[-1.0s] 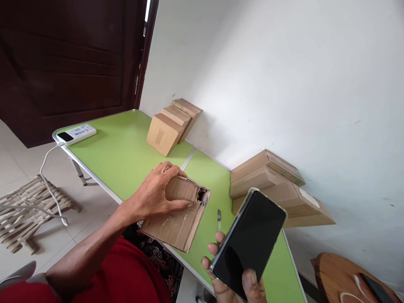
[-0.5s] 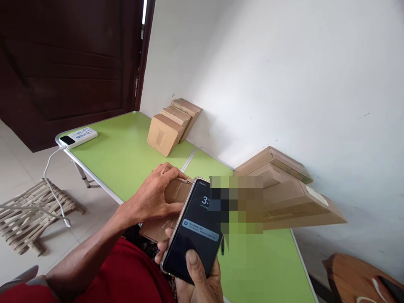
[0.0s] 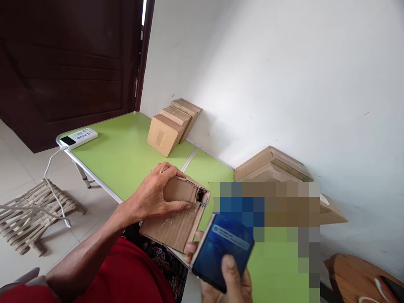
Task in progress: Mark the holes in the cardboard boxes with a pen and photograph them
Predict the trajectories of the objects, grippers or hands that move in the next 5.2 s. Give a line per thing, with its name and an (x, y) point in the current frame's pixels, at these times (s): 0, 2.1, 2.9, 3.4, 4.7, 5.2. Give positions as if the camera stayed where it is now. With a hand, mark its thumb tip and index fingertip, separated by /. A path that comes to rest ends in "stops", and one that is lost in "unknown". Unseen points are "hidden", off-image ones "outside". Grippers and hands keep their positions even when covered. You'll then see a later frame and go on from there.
large taped cardboard box: (177, 215) (206, 196) (303, 236) (261, 218) stops
flat cardboard box with black print: (163, 136) (163, 136) (163, 136) (165, 136) (150, 181) (175, 196)
left hand: (190, 204)/(185, 182) (164, 212)/(167, 184) (261, 258)/(259, 234) (170, 122)/(150, 113) (139, 171)/(140, 164) (161, 210)/(162, 175)

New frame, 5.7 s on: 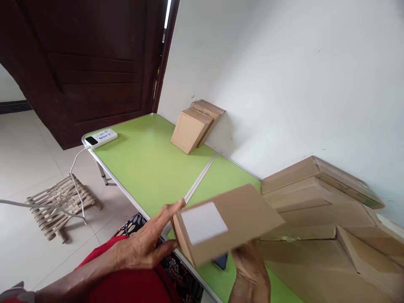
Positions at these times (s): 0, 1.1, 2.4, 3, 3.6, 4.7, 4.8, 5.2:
pen: (249, 251) (249, 251) (247, 247) (223, 233) (205, 224) (220, 220) (217, 216) (232, 188)
flat cardboard box with black print: (224, 223) (185, 234) (175, 241) (176, 237) (169, 233) (171, 236) (170, 236) (165, 221)
left hand: (174, 241)/(179, 201) (177, 206)/(173, 188) (176, 198)/(171, 189) (175, 215)/(171, 191) (174, 216)/(171, 191) (174, 217)/(173, 193) (174, 217)/(174, 193) (161, 203)/(162, 185)
right hand: (221, 223)/(223, 213) (189, 210)/(222, 208) (247, 257)/(249, 263) (206, 213)/(207, 213) (188, 208)/(188, 204) (200, 202)/(199, 204) (197, 201)/(196, 203) (215, 184)/(216, 191)

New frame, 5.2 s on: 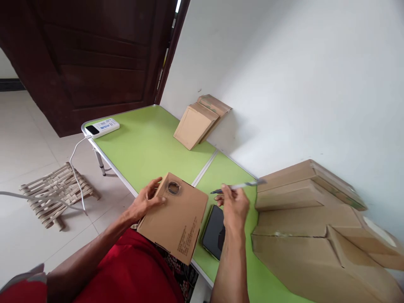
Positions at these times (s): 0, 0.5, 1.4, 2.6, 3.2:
smartphone: (214, 231) (214, 231) (243, 243) (237, 220) (213, 198)
pen: (237, 187) (199, 185) hidden (203, 184) (203, 184)
flat cardboard box with black print: (174, 217) (172, 201) (199, 203) (188, 194) (186, 195)
left hand: (167, 198)/(166, 180) (158, 187)/(157, 182) (180, 186)/(176, 169) (171, 181)/(166, 168) (170, 181)/(165, 170)
right hand: (220, 182)/(219, 189) (201, 199)/(208, 200) (233, 242)/(224, 227) (239, 218)/(228, 211) (214, 197)/(216, 198)

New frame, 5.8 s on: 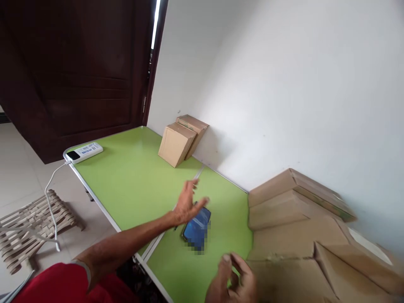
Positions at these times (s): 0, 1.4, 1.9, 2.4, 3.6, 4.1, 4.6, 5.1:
plain cardboard box with corner hole: (176, 144) (144, 202) (126, 252) (137, 269) (131, 296) outside outside (99, 296)
left hand: (209, 200)/(199, 180) (129, 184)/(137, 180) (116, 203)/(131, 210) (131, 211)/(146, 200) (109, 235)/(145, 230) (127, 222)/(146, 208) outside/(146, 233) (121, 220)/(129, 217)
right hand: (219, 241)/(222, 240) (168, 205)/(166, 198) (171, 247)/(178, 221) (177, 262)/(177, 220) unknown

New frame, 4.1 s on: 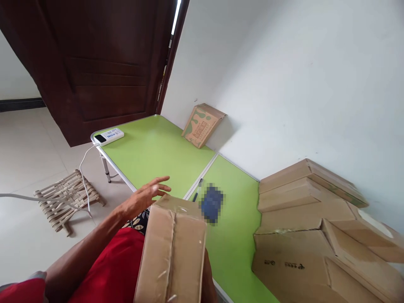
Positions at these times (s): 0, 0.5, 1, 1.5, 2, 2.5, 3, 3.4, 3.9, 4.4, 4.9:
pen: (198, 189) (198, 189) (198, 189) (198, 189) (198, 189) (198, 189) (198, 189) (193, 183) (213, 225) (200, 217) (203, 216)
plain cardboard box with corner hole: (173, 248) (172, 258) (149, 239) (150, 242) (150, 242) stops
left hand: (162, 190)/(173, 183) (189, 242)/(180, 199) (156, 189)/(158, 190) (169, 199)/(173, 197) (182, 205)/(168, 200) (179, 203)/(169, 200) (181, 204)/(168, 200) (183, 208)/(167, 200) (179, 223)/(168, 198) stops

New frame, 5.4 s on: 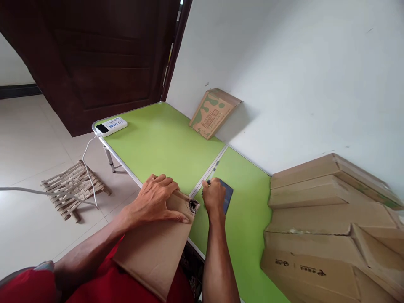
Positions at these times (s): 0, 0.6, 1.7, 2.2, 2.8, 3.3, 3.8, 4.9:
smartphone: (226, 195) (222, 197) (241, 247) (270, 249) (319, 252) (335, 265) (332, 270) (229, 191)
pen: (212, 174) (203, 168) stops
plain cardboard box with corner hole: (157, 244) (157, 240) (159, 239) (179, 224) (185, 215) stops
left hand: (190, 222)/(175, 197) (175, 207)/(180, 184) (152, 224)/(155, 205) (173, 217)/(171, 199) (178, 201)/(175, 193) (180, 203)/(175, 194) (179, 204)/(175, 195) (177, 199)/(174, 195)
right hand: (204, 181)/(206, 183) (210, 196)/(230, 204) (237, 252)/(233, 236) unknown

